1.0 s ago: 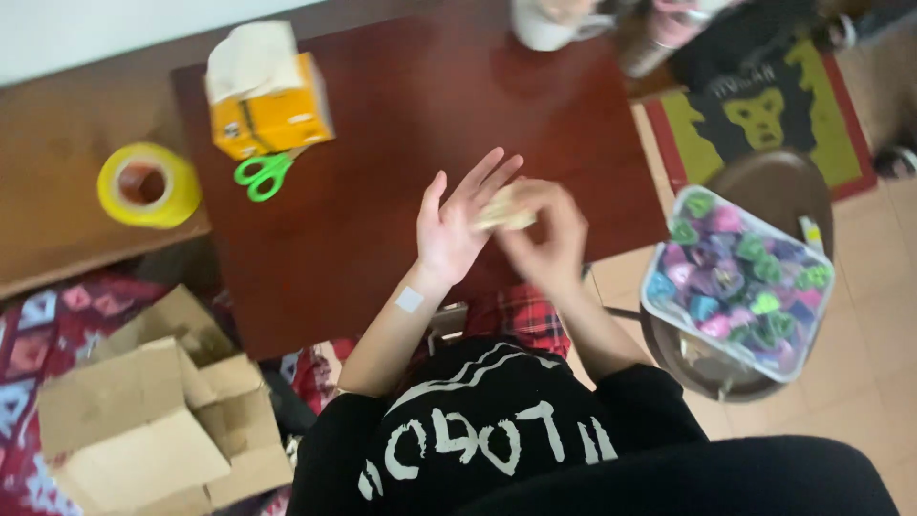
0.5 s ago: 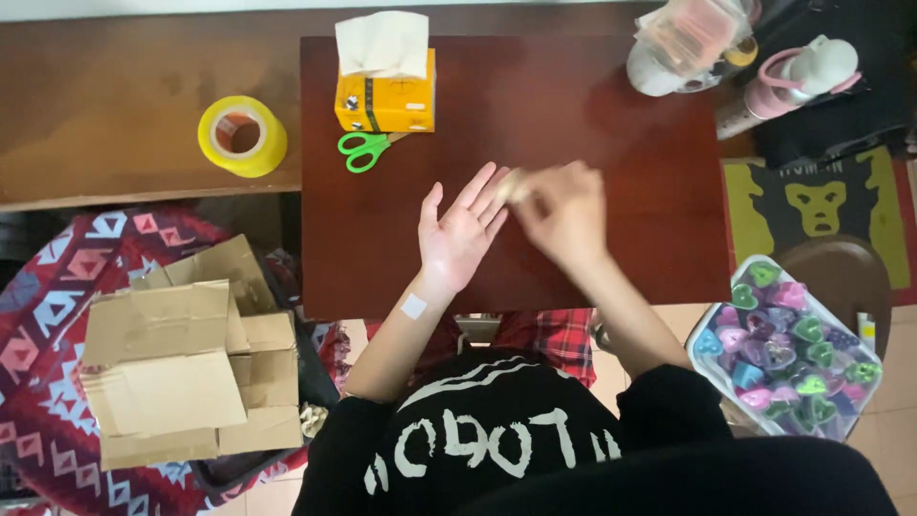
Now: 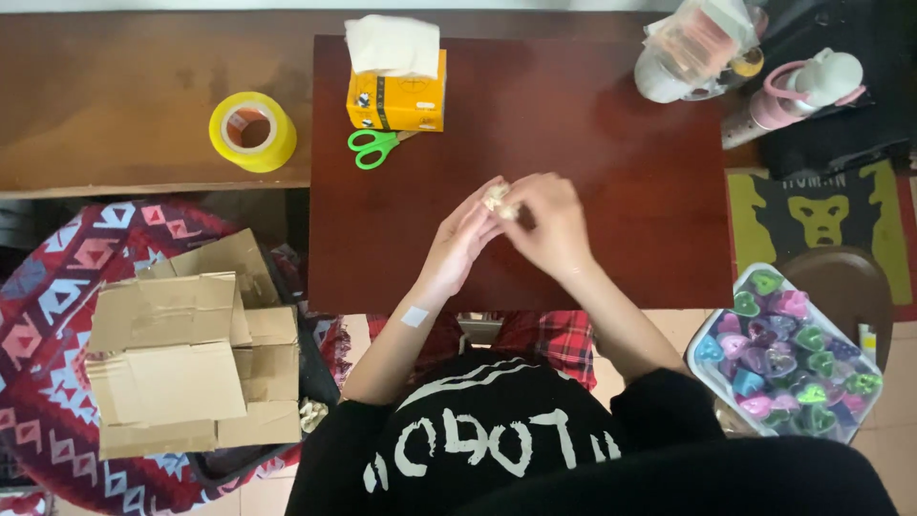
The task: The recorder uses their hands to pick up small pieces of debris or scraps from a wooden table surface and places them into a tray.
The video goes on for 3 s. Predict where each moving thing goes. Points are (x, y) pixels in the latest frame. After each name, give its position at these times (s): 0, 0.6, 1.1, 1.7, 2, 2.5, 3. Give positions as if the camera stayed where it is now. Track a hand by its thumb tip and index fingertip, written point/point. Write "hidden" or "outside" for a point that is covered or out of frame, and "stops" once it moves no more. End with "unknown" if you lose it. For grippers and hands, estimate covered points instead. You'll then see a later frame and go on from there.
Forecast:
crumpled tissue wad: (500, 201) (461, 201) (429, 202) (466, 109) (451, 103) stops
left hand: (480, 205)/(498, 182) (417, 200)/(447, 194) (420, 207)/(405, 180) (357, 133)/(331, 92) (390, 104)/(370, 70) (389, 105)/(368, 64) (418, 129)/(412, 132)
right hand: (506, 204)/(519, 196) (437, 206)/(430, 196) (423, 216)/(414, 194) (466, 113)/(474, 97) (451, 102)/(467, 99) (457, 93)/(467, 60) (487, 136)/(498, 133)

